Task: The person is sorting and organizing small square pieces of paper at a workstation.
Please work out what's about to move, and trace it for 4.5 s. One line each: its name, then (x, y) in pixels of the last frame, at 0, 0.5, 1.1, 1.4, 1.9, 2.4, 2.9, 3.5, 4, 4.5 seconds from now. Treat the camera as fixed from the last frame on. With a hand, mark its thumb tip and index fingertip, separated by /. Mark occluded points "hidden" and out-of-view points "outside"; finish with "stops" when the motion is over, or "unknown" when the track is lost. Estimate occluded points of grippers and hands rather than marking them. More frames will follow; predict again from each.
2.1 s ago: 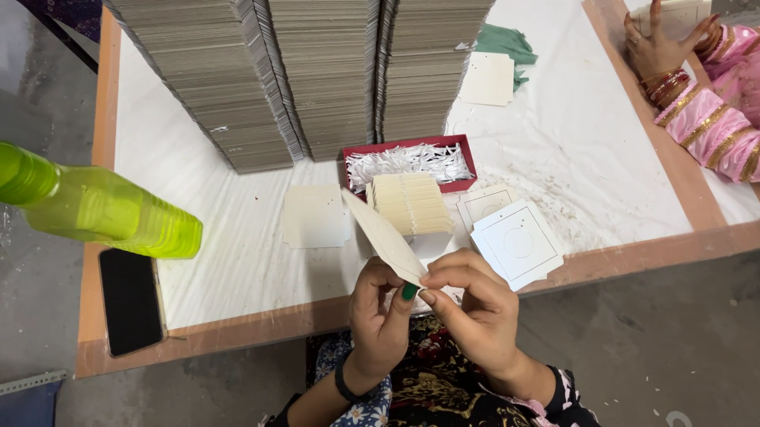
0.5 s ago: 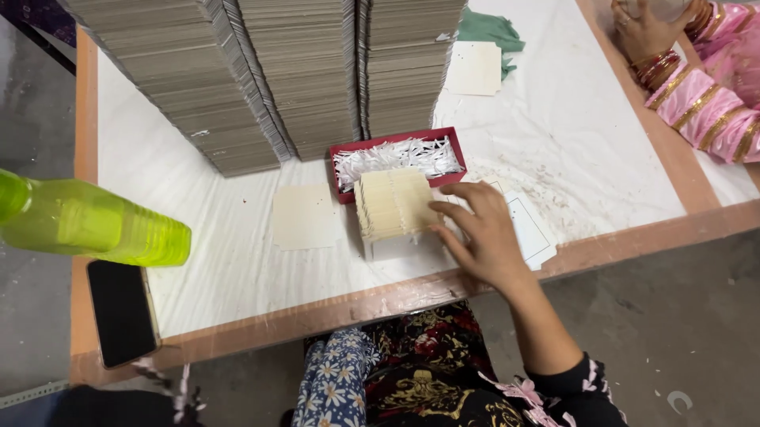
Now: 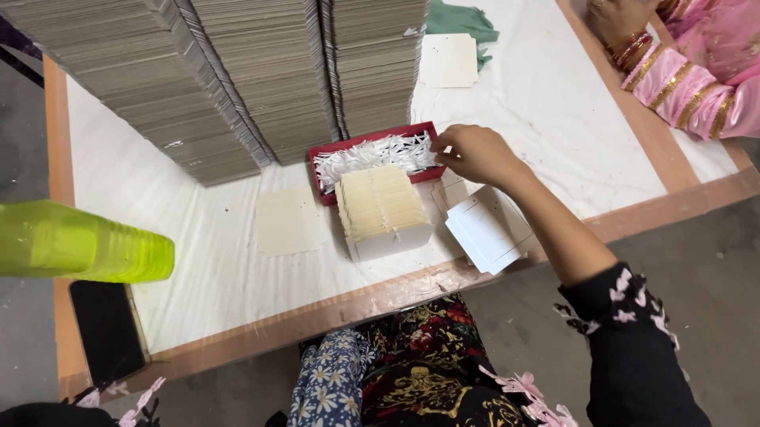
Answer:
cream square paper card: (287, 222) (287, 222) (287, 222) (287, 222) (287, 222) (287, 222) (287, 222) (287, 222) (296, 224) (337, 265)
short white ribbon: hidden hidden (406, 256) (390, 263) (400, 301) (401, 297) (396, 305) (392, 293) (413, 281) (397, 278)
right hand: (438, 157)/(437, 152) (433, 152)/(435, 148) (420, 277)/(413, 273) (402, 279)/(401, 254) (407, 298)/(403, 301) (405, 300)/(403, 294) (395, 321)/(388, 297) (399, 298)/(399, 299) (417, 286)/(417, 286) (398, 282)/(398, 276)

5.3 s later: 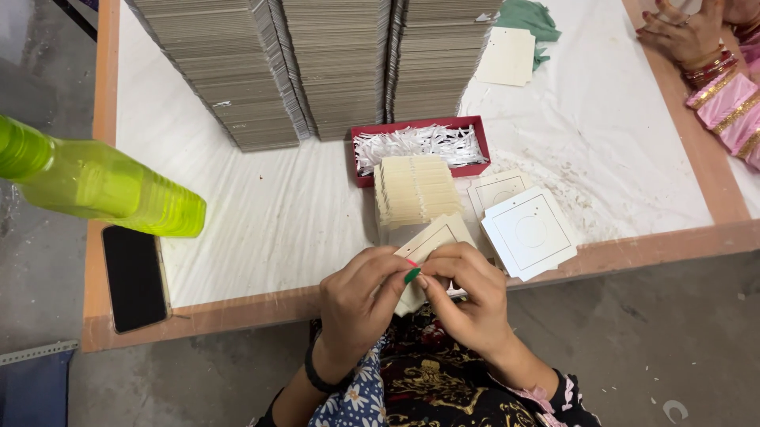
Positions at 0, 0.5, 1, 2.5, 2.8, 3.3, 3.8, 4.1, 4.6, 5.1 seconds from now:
cream square paper card: (425, 255) (428, 256) (429, 262) (437, 240) (422, 226) (423, 215) (421, 234) (419, 246) (411, 236) (401, 241)
short white ribbon: (419, 272) (424, 275) (430, 267) hidden hidden hidden (426, 278) (426, 280) (434, 278) hidden
left hand: (409, 268)/(405, 260) (412, 272)/(410, 264) (406, 278)/(403, 258) (428, 304)/(441, 290) (431, 302)/(441, 288) (436, 278)/(427, 268) (411, 272)/(402, 269) (410, 276)/(403, 272) (430, 282)/(421, 279) (428, 288)/(426, 276)
right hand: (421, 276)/(423, 266) (425, 280)/(425, 267) (438, 274)/(439, 268) (450, 285)/(447, 280) (470, 289)/(445, 270) (454, 284)/(450, 280) (433, 297)/(426, 277) (437, 283)/(435, 275) (441, 283)/(435, 273) (441, 294)/(440, 278)

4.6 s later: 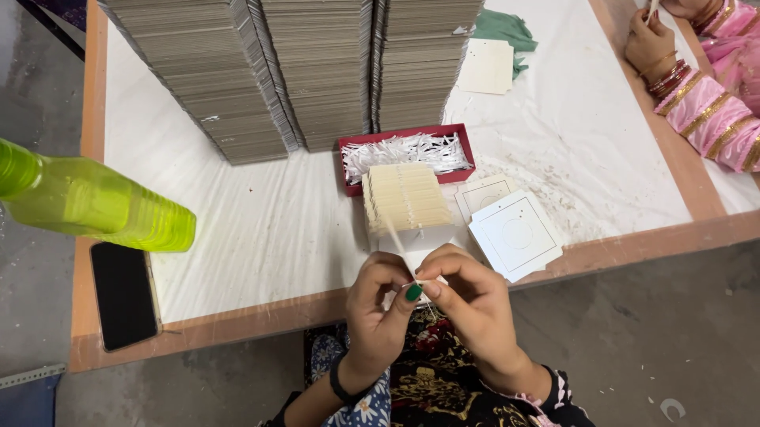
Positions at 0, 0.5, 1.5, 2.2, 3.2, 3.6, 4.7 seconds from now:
short white ribbon: (420, 283) hidden hidden (410, 240) stops
short white ribbon: hidden hidden hidden hidden hidden (432, 152) (462, 153)
left hand: (416, 288)/(408, 285) (415, 294)/(413, 282) (419, 272)/(416, 259) (410, 256)/(361, 224) (400, 249)/(349, 224) (394, 255)/(340, 230) (371, 220)/(362, 193)
right hand: (428, 288)/(421, 279) (428, 299)/(426, 283) (421, 237)/(428, 221) (422, 255)/(466, 212) (465, 150)/(464, 140) (447, 162)/(442, 161) (469, 139)/(466, 142)

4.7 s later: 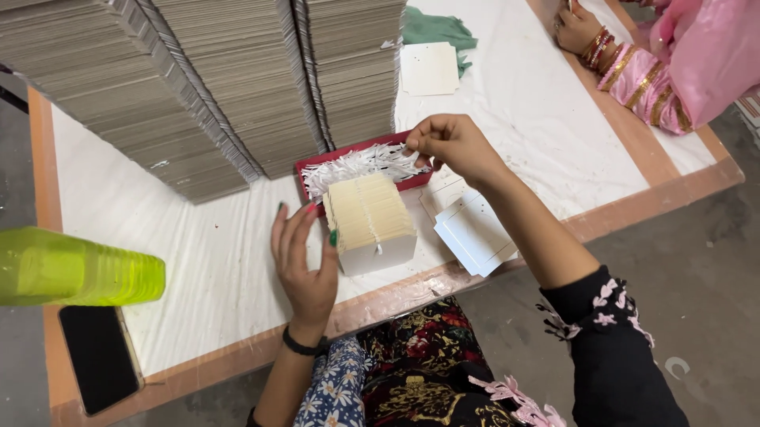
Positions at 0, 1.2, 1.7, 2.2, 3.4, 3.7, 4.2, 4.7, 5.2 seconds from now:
short white ribbon: (411, 157) (414, 254) (411, 261) (405, 275) (383, 295) (384, 305) (406, 313) (424, 344) (447, 401)
left hand: (330, 236)/(316, 212) (402, 269)/(406, 254) (406, 286)/(403, 280) (407, 292)/(409, 280) (378, 297)/(368, 286) (378, 307)/(362, 284) (398, 316)/(386, 297) (412, 346)/(402, 324) (430, 395)/(418, 377)
right hand: (414, 142)/(413, 146) (421, 250)/(412, 253) (427, 261)/(411, 262) (411, 277)/(408, 278) (382, 306)/(387, 294) (383, 312)/(389, 305) (402, 321)/(406, 311) (430, 354)/(432, 345) (452, 414)/(456, 401)

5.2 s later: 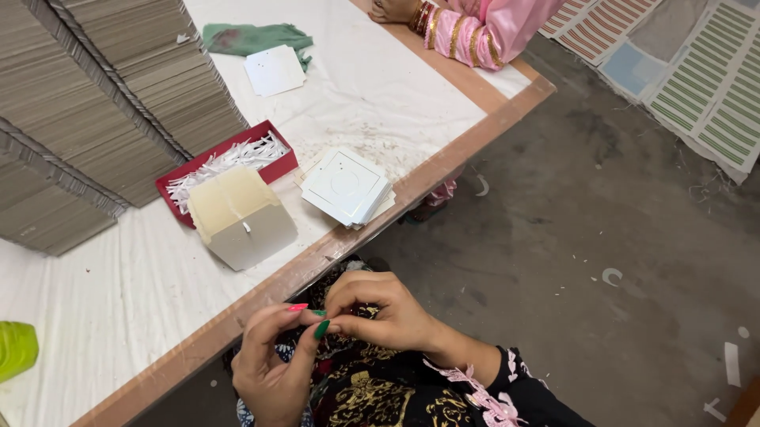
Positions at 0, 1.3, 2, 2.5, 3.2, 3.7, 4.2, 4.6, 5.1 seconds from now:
cream square paper card: (346, 185) (346, 176) (290, 251) (240, 203) (250, 205) (254, 201) (254, 195) (235, 201) (215, 202)
short white ribbon: (328, 320) hidden (250, 188) (243, 222) (250, 229) (260, 208) (261, 209) stops
left hand: (317, 325)/(295, 308) (285, 261)/(286, 243) (289, 263)/(280, 238) (226, 233)/(211, 211) (243, 233)/(231, 228) (243, 242)/(218, 226) (239, 244)/(225, 232) (237, 245)/(231, 234) (239, 249)/(237, 240)
right hand: (331, 328)/(332, 315) (335, 158)/(333, 149) (256, 190)/(252, 183) (250, 221)/(248, 212) (260, 234)/(257, 226) (268, 208)/(268, 208) (266, 207)/(268, 209) (266, 211)/(264, 210) (269, 220)/(263, 217)

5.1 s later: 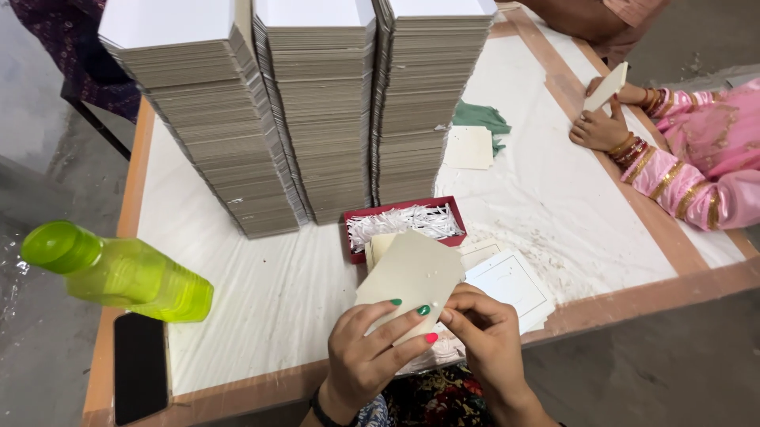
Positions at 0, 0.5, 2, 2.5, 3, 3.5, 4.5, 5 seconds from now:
cream square paper card: (410, 282) (396, 275) (414, 311) (417, 313) (432, 294) (415, 288) (403, 300) (413, 306)
short white ribbon: (436, 305) (426, 306) (421, 353) (425, 352) (447, 332) (447, 331) hidden hidden
left hand: (421, 343)/(425, 336) (412, 343)/(420, 332) (408, 348)/(409, 346) (417, 349)/(414, 344) (440, 328)/(426, 325) (438, 329)/(427, 321) (413, 311)/(375, 276) (419, 315)/(366, 284)
right hand: (442, 314)/(437, 308) (434, 314)/(430, 308) (432, 353)/(428, 350) (431, 351)/(430, 350) (440, 344)/(449, 327) (446, 337)/(451, 328) (404, 290)/(409, 280) (429, 230)/(422, 222)

